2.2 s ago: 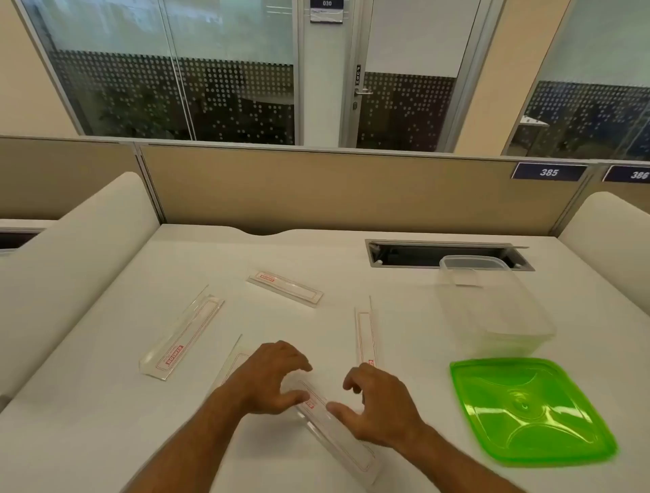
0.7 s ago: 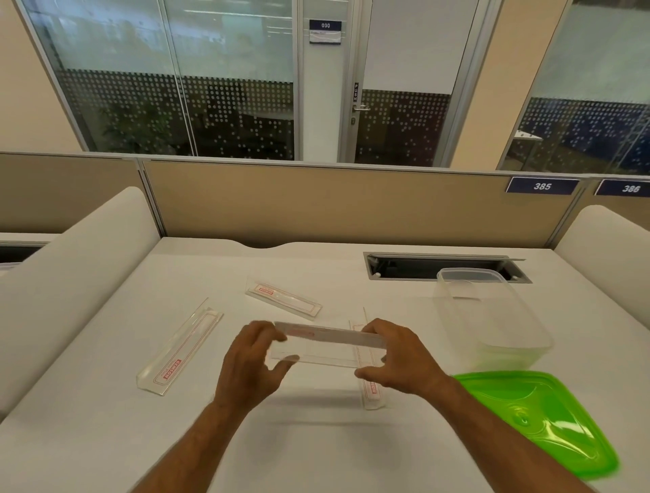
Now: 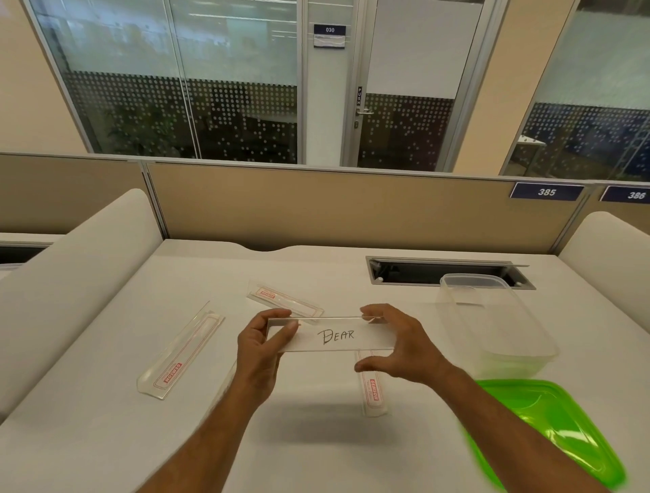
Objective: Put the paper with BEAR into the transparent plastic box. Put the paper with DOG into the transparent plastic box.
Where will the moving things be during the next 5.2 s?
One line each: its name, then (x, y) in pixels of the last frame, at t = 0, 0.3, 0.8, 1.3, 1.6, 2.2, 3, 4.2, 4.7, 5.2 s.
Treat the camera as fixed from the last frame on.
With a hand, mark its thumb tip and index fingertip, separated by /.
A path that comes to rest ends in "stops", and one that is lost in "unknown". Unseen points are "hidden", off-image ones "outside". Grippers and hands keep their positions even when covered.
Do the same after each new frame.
BEAR paper in clear holder: (333, 334) (335, 305) (339, 267) (362, 294) (439, 282) (493, 319) (483, 322) (488, 329) stops
DOG paper in clear holder: (370, 374) (370, 374) (370, 374) (370, 374) (370, 374) (370, 374) (370, 374) (370, 374) (365, 374) (357, 347)
left hand: (295, 325)/(290, 314) (296, 293)/(289, 281) (302, 260)/(293, 249) (325, 278)/(311, 263) (324, 321)/(299, 299) (328, 348)/(302, 321) (329, 347)/(303, 321) (364, 351)/(378, 325) (348, 349)/(350, 345) (336, 333)/(338, 340)
right hand: (354, 367)/(360, 312) (360, 330)/(364, 281) (366, 295)/(364, 249) (350, 318)/(350, 288) (414, 289)/(442, 281) (470, 321)/(500, 320) (473, 334)/(497, 330) (364, 363)/(379, 356) (378, 366)/(380, 363) (383, 363)/(378, 328)

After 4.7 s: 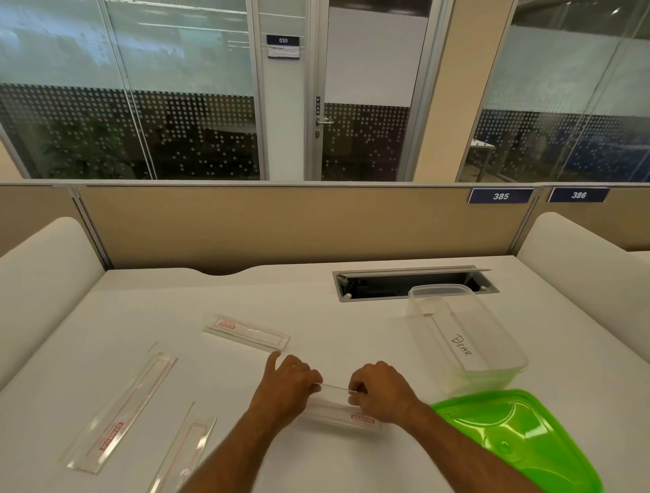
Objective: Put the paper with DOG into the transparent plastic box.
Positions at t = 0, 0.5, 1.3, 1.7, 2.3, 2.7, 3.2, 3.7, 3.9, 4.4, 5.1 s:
DOG paper in clear holder: (335, 408) (324, 381) (325, 343) (311, 342) (321, 331) (320, 345) (318, 308) (326, 334) (332, 345) (417, 309) (453, 327)
left hand: (315, 382)/(318, 376) (300, 368)/(304, 375) (279, 324)/(281, 323) (312, 323)/(279, 307) (333, 357)/(315, 323) (313, 372)/(306, 337) (279, 303)/(275, 298) (288, 319)/(286, 316) (297, 325)/(294, 318) (308, 375)/(277, 345) (306, 392)/(276, 358)
right hand: (349, 397)/(351, 393) (353, 397)/(345, 357) (356, 341)/(356, 326) (330, 361)/(335, 332) (337, 309)/(347, 283) (348, 309)/(349, 298) (362, 296)/(362, 287) (336, 354)/(336, 322) (323, 371)/(325, 335) (399, 314)/(425, 302) (428, 337)/(455, 330)

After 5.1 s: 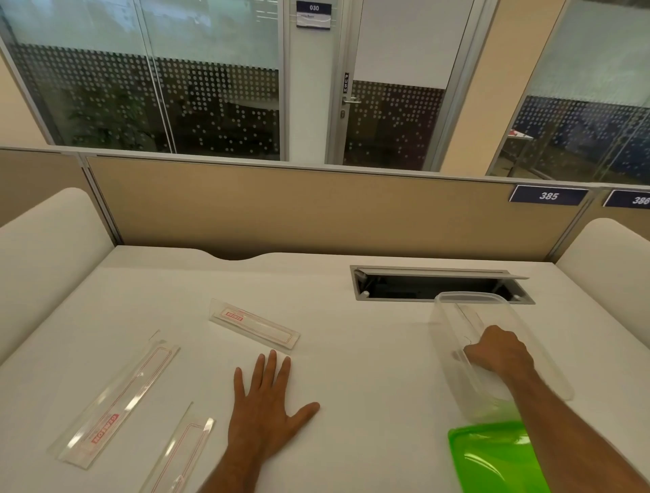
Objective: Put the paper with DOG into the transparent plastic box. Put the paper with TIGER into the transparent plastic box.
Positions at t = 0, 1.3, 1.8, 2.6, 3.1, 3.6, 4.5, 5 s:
TIGER paper in clear holder: (255, 326) (255, 326) (255, 326) (265, 329) (295, 322) (311, 316) (312, 304) (311, 296)
left hand: (314, 402)/(284, 358) (309, 402)/(294, 375) (254, 335)/(249, 300) (237, 327)/(245, 319) (262, 341)/(271, 336) (282, 303)/(244, 292) (267, 295)/(259, 284) (267, 288)/(258, 274)
right hand: (454, 352)/(485, 347) (430, 300)/(440, 295) (300, 337)/(306, 316) (306, 332)/(302, 327) (320, 349)/(324, 298) (345, 334)/(350, 301) (347, 319)/(364, 269) (347, 313)/(363, 259)

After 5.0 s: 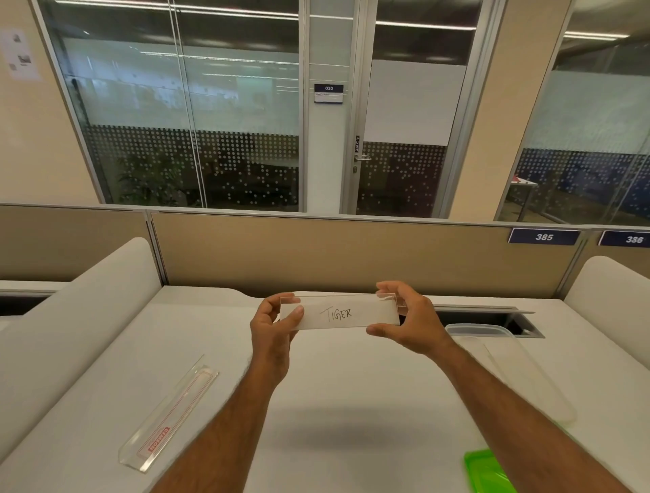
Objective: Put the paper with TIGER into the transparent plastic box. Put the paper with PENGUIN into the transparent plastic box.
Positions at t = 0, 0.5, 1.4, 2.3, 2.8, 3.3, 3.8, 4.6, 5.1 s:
TIGER paper in clear holder: (338, 312) (353, 345) (481, 335) (494, 377) (493, 379) stops
PENGUIN paper in clear holder: (224, 467) (224, 467) (224, 467) (224, 467) (224, 467) (224, 467) (224, 467) (224, 467) outside
left hand: (301, 311)/(294, 300) (321, 328)/(313, 315) (345, 411)/(318, 376) (348, 408)/(323, 372) (348, 409)/(323, 372) (348, 405)/(322, 371) (337, 417)/(302, 374) (232, 406)/(220, 388) (210, 479)/(193, 478)
right hand: (366, 332)/(377, 288) (347, 369)/(345, 331) (457, 339)/(488, 333) (481, 389)/(513, 386) (481, 389)/(509, 386) (451, 335)/(462, 327) (367, 379)/(382, 343) (255, 427)/(257, 383) (239, 446)/(226, 433)

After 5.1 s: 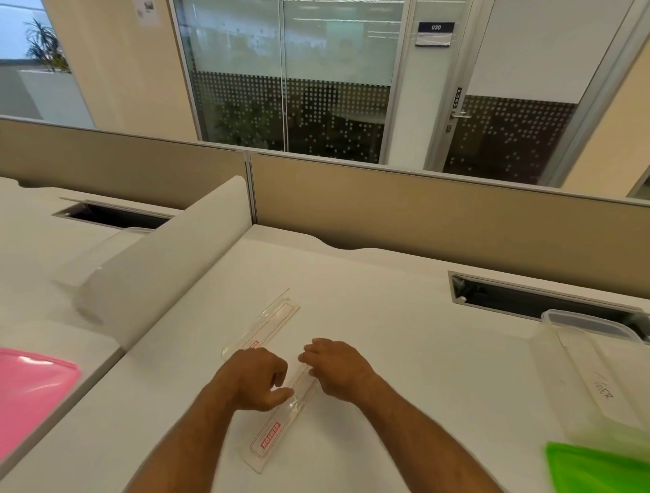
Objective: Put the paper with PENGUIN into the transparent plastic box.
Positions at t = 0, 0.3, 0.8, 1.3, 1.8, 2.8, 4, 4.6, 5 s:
PENGUIN paper in clear holder: (282, 417) (301, 400) (341, 378) (381, 361) (399, 329) (391, 286) (422, 280) (424, 269) (435, 295)
left hand: (295, 389)/(280, 385) (297, 389)/(293, 384) (328, 359)/(325, 369) (362, 336)/(360, 353) (380, 322)/(366, 299) (430, 324)/(396, 289) (408, 311)/(405, 267) (403, 274)/(395, 255) (415, 291)/(405, 271)
right hand: (317, 371)/(306, 358) (344, 367)/(336, 366) (376, 383)/(374, 349) (421, 363)/(423, 341) (442, 332)/(445, 320) (413, 337)/(423, 298) (488, 289)/(490, 256) (483, 286)/(488, 250) (442, 320)/(432, 278)

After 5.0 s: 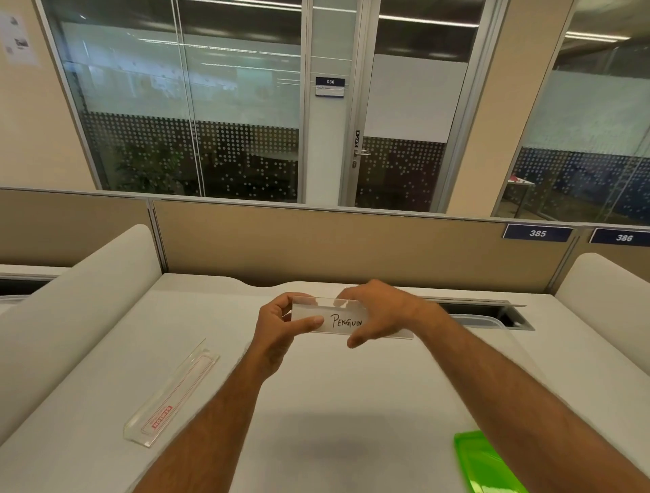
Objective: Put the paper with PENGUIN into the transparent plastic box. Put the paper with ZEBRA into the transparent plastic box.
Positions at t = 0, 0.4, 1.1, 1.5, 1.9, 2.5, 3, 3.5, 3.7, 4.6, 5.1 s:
PENGUIN paper in clear holder: (350, 319) (382, 331) (477, 354) (470, 363) (470, 364) hidden hidden hidden hidden hidden hidden
paper in clear holder with red label: (172, 394) (172, 394) (172, 394) (172, 394) (172, 394) (172, 394) (172, 394) (172, 394) (172, 394) (204, 386) (248, 360)
left hand: (321, 322)/(312, 304) (331, 338)/(306, 315) (333, 389)/(308, 358) (332, 389)/(309, 357) (333, 388)/(308, 356) (331, 380)/(304, 349) (298, 366)/(269, 329) (215, 375)/(186, 338) (185, 383)/(163, 346) (187, 377)/(187, 380) (232, 349)/(228, 360)
right hand: (347, 345)/(337, 307) (371, 345)/(384, 320) (458, 355)/(489, 350) (450, 363)/(476, 360) (451, 365)/(473, 366) (452, 329)/(470, 325) (355, 335)/(369, 308) (250, 358)/(257, 328) (216, 359)/(217, 331) (226, 360)/(218, 357) (270, 363)/(267, 335)

